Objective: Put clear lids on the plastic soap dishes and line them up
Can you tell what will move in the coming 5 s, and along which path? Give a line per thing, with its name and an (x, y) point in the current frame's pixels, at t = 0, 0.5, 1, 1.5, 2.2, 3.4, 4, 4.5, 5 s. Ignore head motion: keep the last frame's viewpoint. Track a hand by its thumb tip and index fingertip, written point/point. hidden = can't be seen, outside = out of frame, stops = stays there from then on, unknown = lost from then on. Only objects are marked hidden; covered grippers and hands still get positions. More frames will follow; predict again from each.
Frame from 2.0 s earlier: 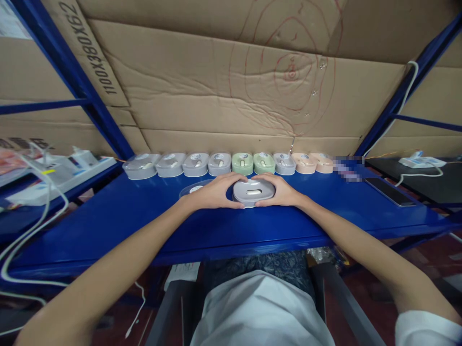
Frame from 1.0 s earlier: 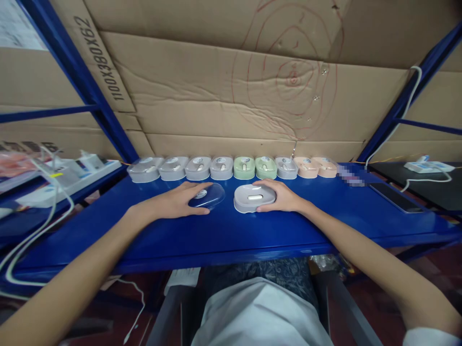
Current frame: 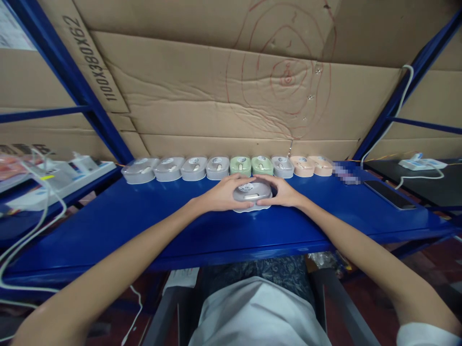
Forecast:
gray soap dish: (253, 196) (254, 196) (254, 198) (254, 198) (254, 197) (256, 198) (204, 203) (144, 203) (109, 202)
clear oval lid: (250, 189) (252, 191) (254, 193) (254, 193) (254, 193) (256, 193) (205, 198) (143, 197) (109, 197)
left hand: (254, 206)/(259, 179) (254, 207)/(260, 181) (254, 212)/(260, 180) (253, 213)/(260, 182) (253, 212)/(261, 181) (256, 210)/(260, 180) (207, 214)/(205, 195) (151, 208)/(143, 189) (120, 203)/(98, 190)
right hand: (257, 205)/(252, 176) (259, 206)/(252, 178) (260, 207)/(253, 180) (261, 215)/(253, 177) stops

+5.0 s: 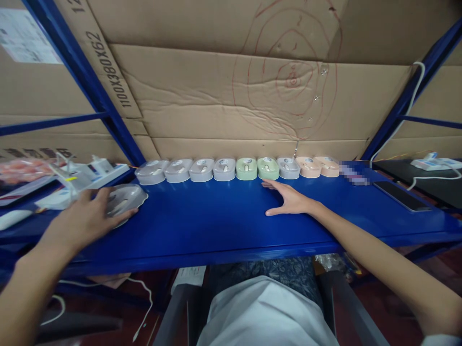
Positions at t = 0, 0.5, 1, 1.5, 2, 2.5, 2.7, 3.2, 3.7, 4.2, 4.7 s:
peach soap dish: (328, 167) (328, 167) (328, 167) (328, 167) (326, 166) (334, 177) (330, 188) (252, 198) stops
clear oval lid: (328, 161) (328, 161) (328, 161) (328, 161) (325, 161) (335, 172) (331, 184) (252, 192) stops
left hand: (135, 203)/(115, 190) (140, 197)/(115, 190) (143, 198)/(113, 185) (142, 198)/(115, 183) (138, 193)/(116, 181) (136, 194)/(122, 185) (137, 193)/(121, 183) (244, 211)/(248, 180) (256, 207)/(258, 184) (254, 208)/(257, 179) (255, 212)/(256, 176)
right hand: (267, 216)/(260, 178) (267, 217)/(260, 179) (267, 216)/(259, 180) (276, 198)/(274, 164) (317, 178)/(325, 159) (326, 190)/(331, 174) (327, 203)/(326, 184) (263, 216)/(255, 200) (254, 208)/(250, 179) stops

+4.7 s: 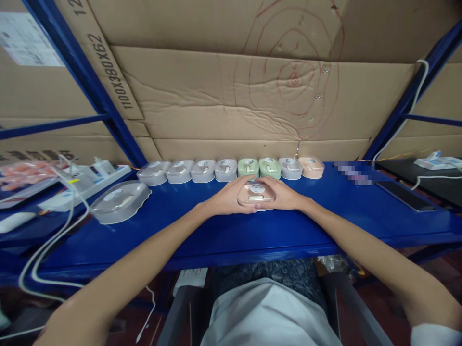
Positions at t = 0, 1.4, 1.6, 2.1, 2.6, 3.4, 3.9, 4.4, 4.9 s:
clear oval lid: (256, 190) (289, 180) (288, 183) (289, 187) (289, 184) (293, 186) (303, 187) stops
left hand: (257, 213)/(257, 177) (251, 214)/(252, 189) (252, 215)/(252, 190) (251, 215)/(252, 189) (252, 215)/(253, 189) (254, 212)/(256, 185) stops
right hand: (255, 209)/(251, 182) (289, 191)/(282, 174) (291, 196)/(283, 177) (296, 199)/(283, 181) (295, 197)/(284, 179) (298, 197)/(290, 175) (252, 216)/(244, 183) stops

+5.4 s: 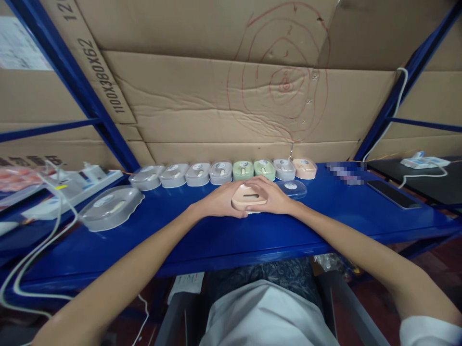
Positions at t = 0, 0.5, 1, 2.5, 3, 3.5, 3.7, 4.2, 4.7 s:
peach soap dish: (250, 196) (256, 188) (258, 180) (250, 190) (250, 194) (250, 196) stops
left hand: (247, 216)/(254, 184) (248, 218)/(248, 173) unknown
right hand: (246, 212)/(243, 186) (252, 199)/(253, 179) (257, 186)/(260, 174) (254, 204)/(252, 176) (253, 213)/(249, 184) (253, 217)/(248, 188) (254, 217)/(248, 188) (253, 218)/(247, 191) (253, 219)/(247, 192)

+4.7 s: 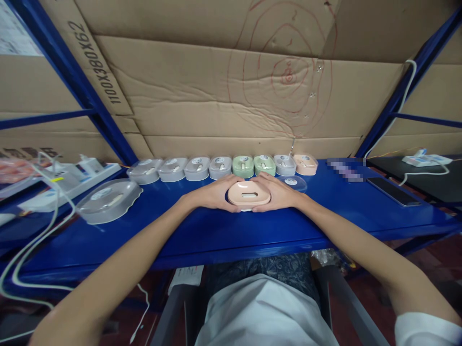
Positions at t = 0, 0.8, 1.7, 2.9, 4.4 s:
clear oval lid: (294, 183) (294, 183) (294, 183) (294, 183) (284, 182)
right hand: (253, 214)/(246, 187) (253, 212)/(247, 185) (254, 209)/(249, 184) (254, 211)/(248, 186) (281, 195)/(273, 176)

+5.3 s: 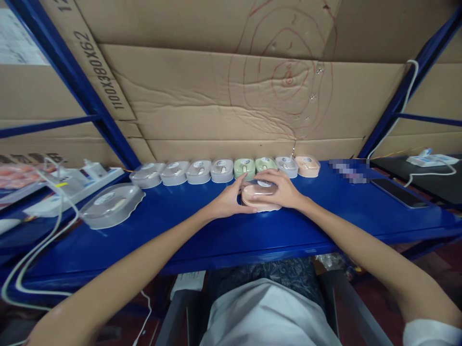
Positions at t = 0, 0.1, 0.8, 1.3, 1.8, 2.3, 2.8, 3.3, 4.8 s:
peach soap dish: (260, 197) (260, 197) (258, 196) (257, 197) (256, 197) (257, 199) (262, 199) (264, 200) (162, 198)
clear oval lid: (261, 188) (258, 189) (256, 190) (256, 191) (258, 191) (258, 192) (262, 192) (264, 193) (162, 192)
left hand: (258, 212)/(252, 172) (257, 212)/(253, 173) (257, 211)/(257, 182) (257, 211)/(256, 182) (259, 211)/(258, 183) (259, 213)/(260, 180) (259, 213)/(259, 180) (259, 217)/(270, 192) (165, 207)/(152, 193)
right hand: (252, 200)/(251, 180) (251, 203)/(249, 183) (251, 205)/(250, 185) (252, 204)/(250, 185) (253, 206)/(252, 188) (256, 198)/(256, 194) (263, 185)/(257, 183) (265, 175)/(260, 181) (266, 169)/(259, 182)

